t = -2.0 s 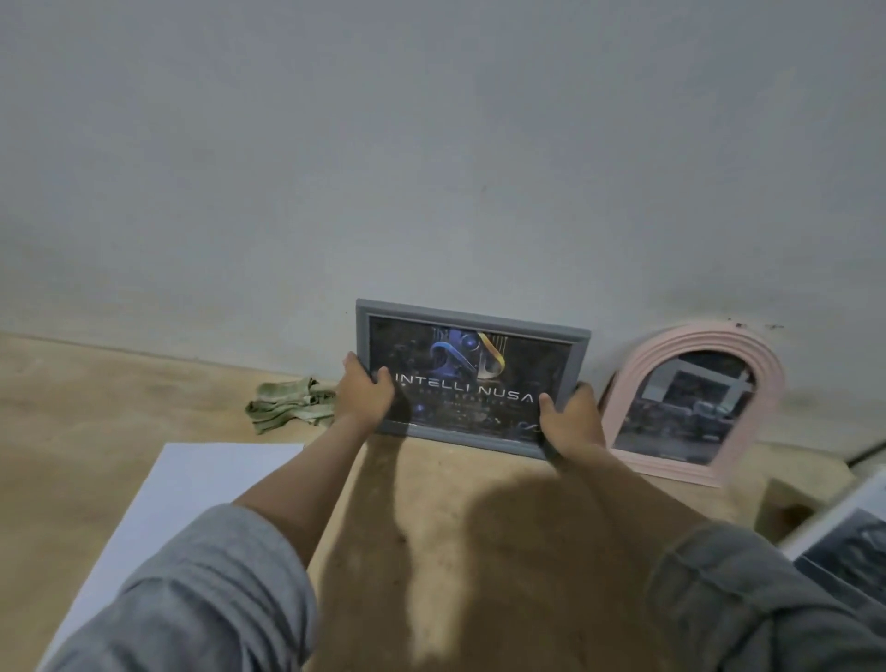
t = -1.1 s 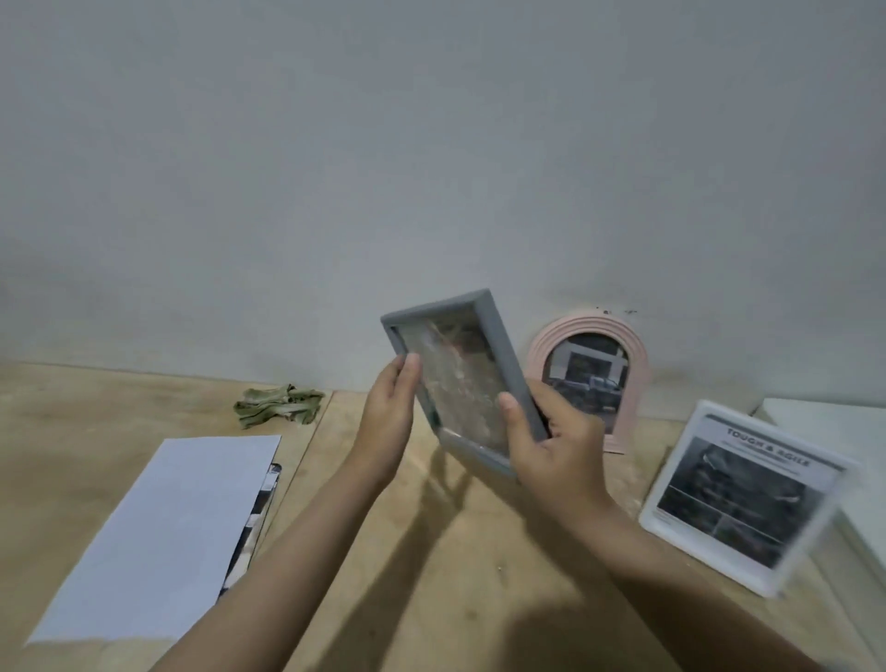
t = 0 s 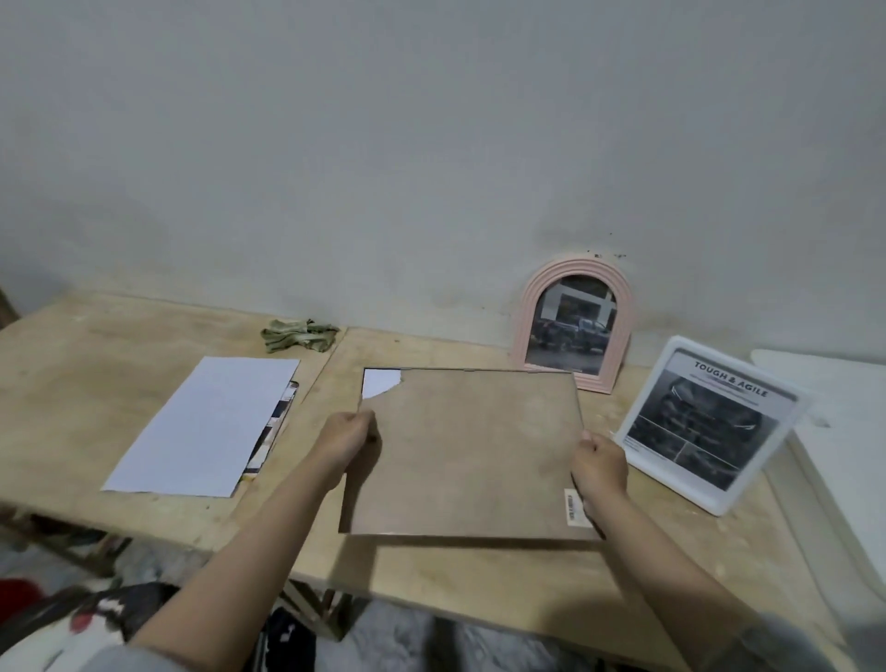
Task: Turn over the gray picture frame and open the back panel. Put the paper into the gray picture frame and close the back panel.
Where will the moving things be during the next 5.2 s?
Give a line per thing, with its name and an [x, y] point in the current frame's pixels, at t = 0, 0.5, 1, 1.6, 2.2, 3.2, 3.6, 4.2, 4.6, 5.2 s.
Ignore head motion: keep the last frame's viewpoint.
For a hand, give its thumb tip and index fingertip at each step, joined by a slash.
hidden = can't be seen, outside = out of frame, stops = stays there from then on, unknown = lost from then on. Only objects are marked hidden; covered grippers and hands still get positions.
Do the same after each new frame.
gray picture frame: [469, 450] [447, 477] [414, 472] stops
brown back panel: [469, 453] [453, 484] [455, 480] [455, 482] [451, 477] [433, 474] [403, 457] [639, 574] [654, 583] [667, 595]
left hand: [369, 416]/[370, 432] [409, 514]/[353, 470] [394, 545]/[344, 464] [394, 536]/[340, 464] [396, 535]/[344, 462] [374, 500]/[351, 471] [329, 458]/[302, 440] [578, 563]/[534, 529] [611, 602]/[549, 531] [470, 505]/[439, 478]
right hand: [590, 435]/[573, 447] [498, 497]/[546, 467] [406, 466]/[416, 419] [360, 456]/[381, 421] [368, 435]/[379, 423] [497, 484]/[532, 475] [484, 468]/[509, 458] [717, 614]/[750, 602] [686, 634]/[748, 602] [545, 526]/[570, 487]

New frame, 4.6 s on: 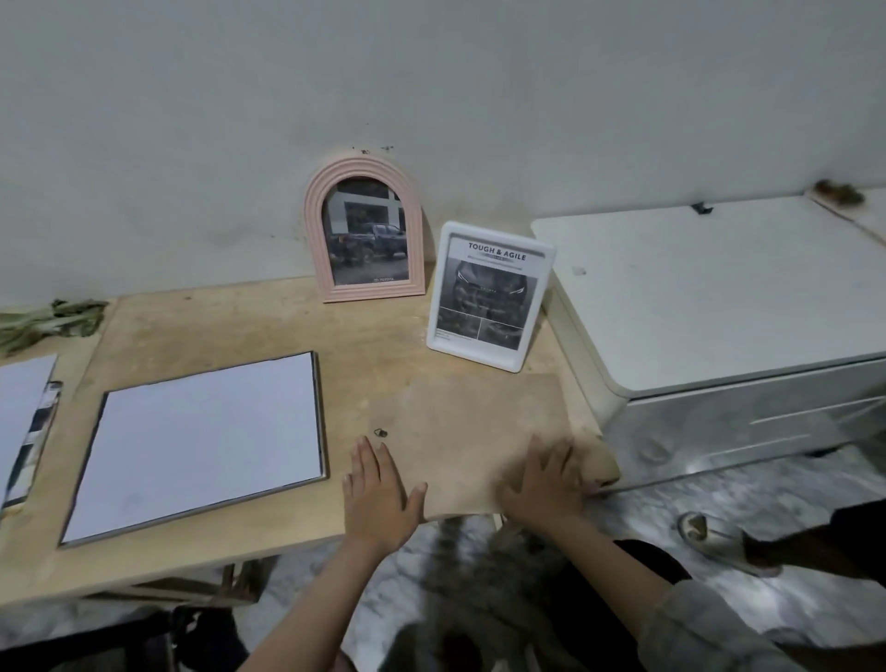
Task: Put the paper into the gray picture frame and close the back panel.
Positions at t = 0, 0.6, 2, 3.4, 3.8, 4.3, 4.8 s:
paper with dark print and white back: [205, 441] [205, 441] [200, 435] outside outside outside outside
left hand: [422, 477]/[375, 437] [282, 444]/[251, 429] [129, 451]/[86, 453] outside outside outside outside
right hand: [496, 474]/[539, 431] [368, 435]/[388, 392] [266, 417]/[297, 391] outside outside outside outside

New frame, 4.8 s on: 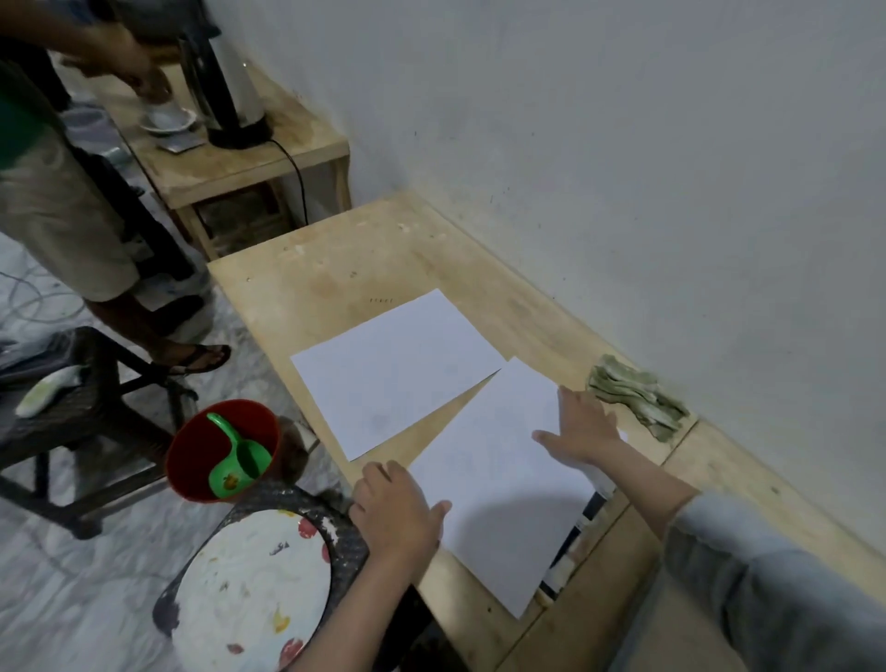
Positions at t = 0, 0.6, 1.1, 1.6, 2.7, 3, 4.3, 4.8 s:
white paper with blue logo: [505, 481] [505, 480] [518, 482] [610, 517] outside outside [605, 568] [605, 568]
left hand: [450, 491]/[397, 466] [447, 491]/[404, 469] [434, 482]/[411, 474] [498, 428]/[491, 450] outside/[684, 613] outside/[692, 617] outside outside
right hand: [532, 433]/[561, 395] [536, 444]/[565, 404] [561, 424]/[588, 415] [765, 514]/[776, 539] outside outside outside outside

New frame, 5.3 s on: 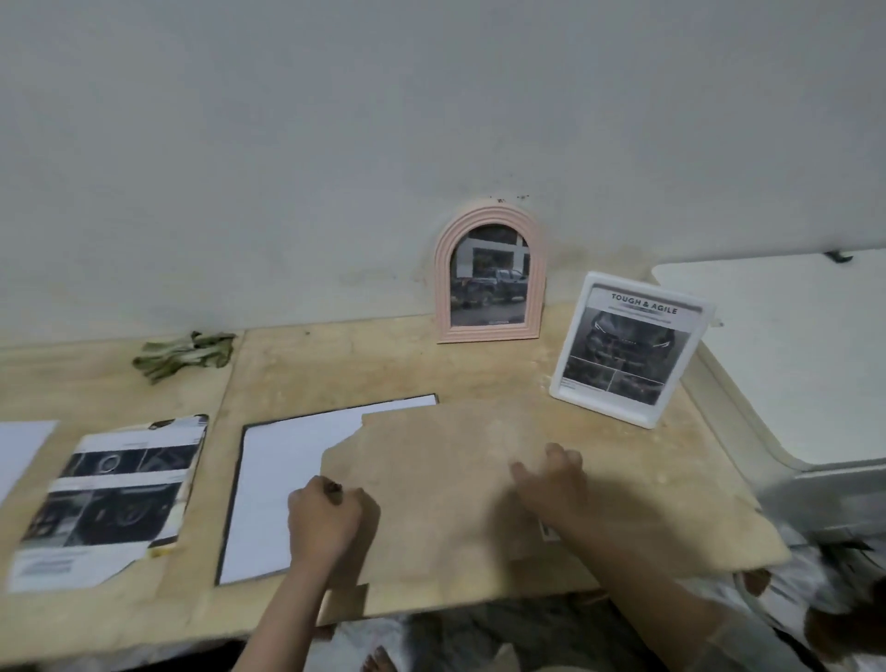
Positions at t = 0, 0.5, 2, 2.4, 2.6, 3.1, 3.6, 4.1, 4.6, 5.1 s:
brown back panel: [438, 489] [340, 482] [342, 484] [341, 483] [342, 480] [345, 477] stops
left hand: [350, 492]/[343, 493] [258, 495]/[246, 491] [268, 540]/[255, 455] [271, 536]/[271, 448] [273, 533]/[272, 444] [270, 539]/[270, 443] [271, 536]/[274, 438] [277, 539]/[275, 440] [256, 543]/[273, 441] [250, 543]/[276, 444]
right hand: [512, 459]/[543, 454] [411, 459]/[435, 455] [410, 524]/[421, 436] [420, 522]/[417, 432] [418, 519]/[417, 430] [427, 522]/[416, 430] [426, 523]/[419, 430] [425, 521]/[421, 433] [445, 511]/[418, 429] [381, 522]/[403, 429]

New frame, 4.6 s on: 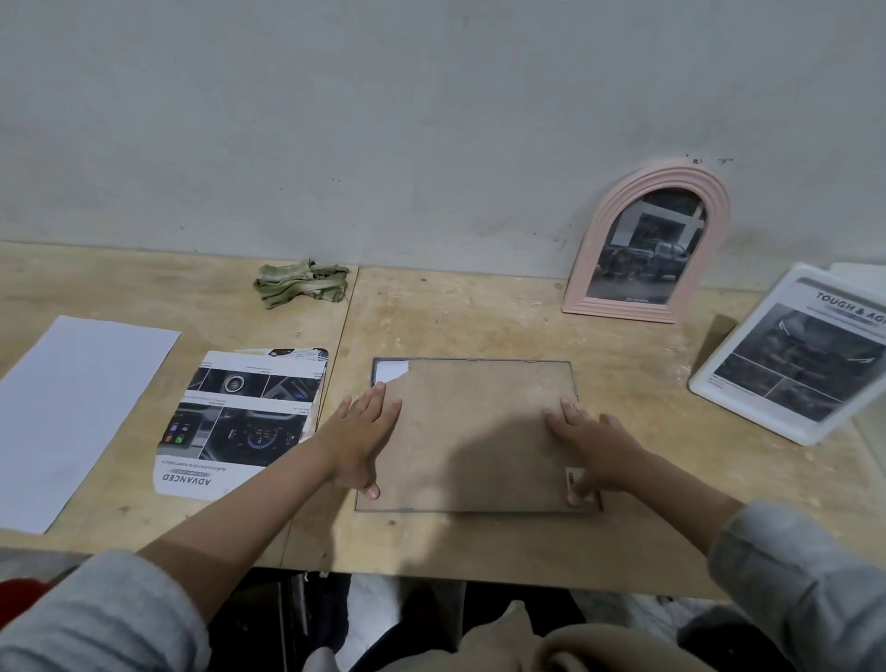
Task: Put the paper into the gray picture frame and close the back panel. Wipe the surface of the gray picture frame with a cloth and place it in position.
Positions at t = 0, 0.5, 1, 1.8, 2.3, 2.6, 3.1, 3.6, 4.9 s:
gray picture frame: [476, 434] [476, 434] [476, 434] [476, 434] [476, 434] [476, 434] [476, 434] [474, 376] [453, 388]
brown back panel: [476, 435] [476, 435] [473, 433] [475, 434] [475, 433] [476, 432] [474, 434] [474, 378] hidden
left hand: [379, 489]/[396, 390] [375, 488]/[399, 393] [380, 478]/[397, 390] [437, 467]/[420, 419] [463, 477]/[447, 408] [472, 481]/[450, 404] [417, 443]/[382, 421] [398, 397]/[373, 340] [313, 395]/[327, 417]
right hand: [570, 491]/[544, 402] [507, 491]/[529, 399] [448, 486]/[480, 395] [461, 469]/[485, 397] [490, 454]/[516, 407] [490, 449]/[524, 398] [534, 447]/[570, 437] [557, 365]/[589, 368] [556, 318]/[543, 333]

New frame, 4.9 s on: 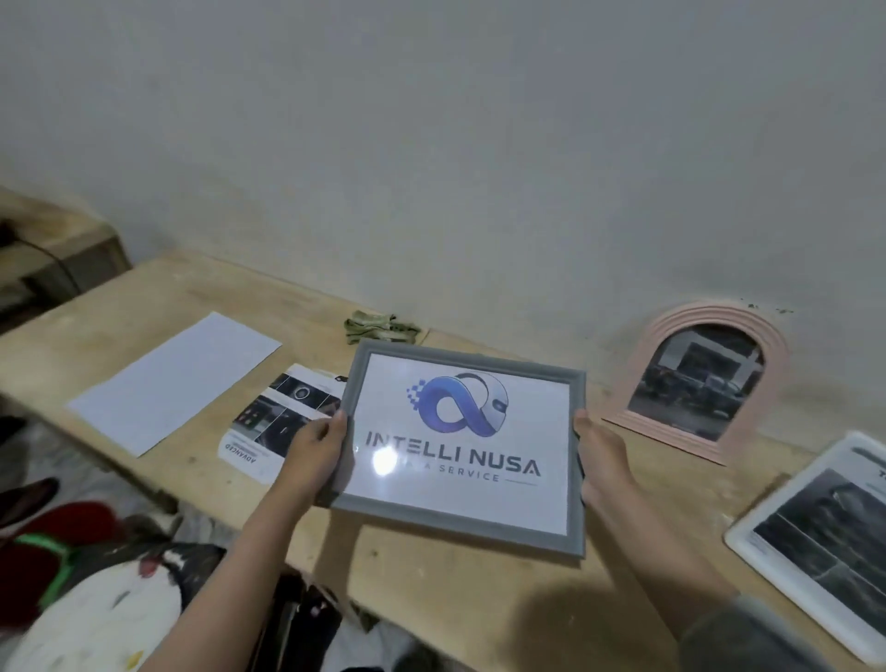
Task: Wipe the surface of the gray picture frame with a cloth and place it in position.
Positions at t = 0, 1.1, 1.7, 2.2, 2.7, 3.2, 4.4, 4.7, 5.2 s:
gray picture frame: [461, 446] [263, 392] [284, 369] [360, 360] [429, 367] [458, 361] [482, 404] [465, 397] [473, 380]
white paper with blue logo: [461, 446] [263, 391] [284, 368] [360, 360] [429, 367] [459, 361] [482, 404] [465, 398] [473, 380]
green cloth: [381, 328] [371, 324] [352, 301] [445, 363] [529, 427] [523, 360] [518, 391] [505, 473] [530, 336]
left hand: [345, 410]/[351, 434] [147, 397]/[158, 425] [176, 367]/[185, 391] [250, 351]/[252, 376] [324, 352]/[331, 377] [346, 336]/[358, 359] [371, 376]/[376, 407] [353, 378]/[359, 408] [363, 357]/[374, 375]
right hand: [571, 412]/[558, 423] [377, 343]/[368, 324] [382, 307]/[361, 284] [474, 392]/[449, 359] [530, 418]/[525, 426] [554, 385]/[523, 350] [547, 426]/[519, 384] [544, 494]/[504, 462] [566, 346]/[536, 318]

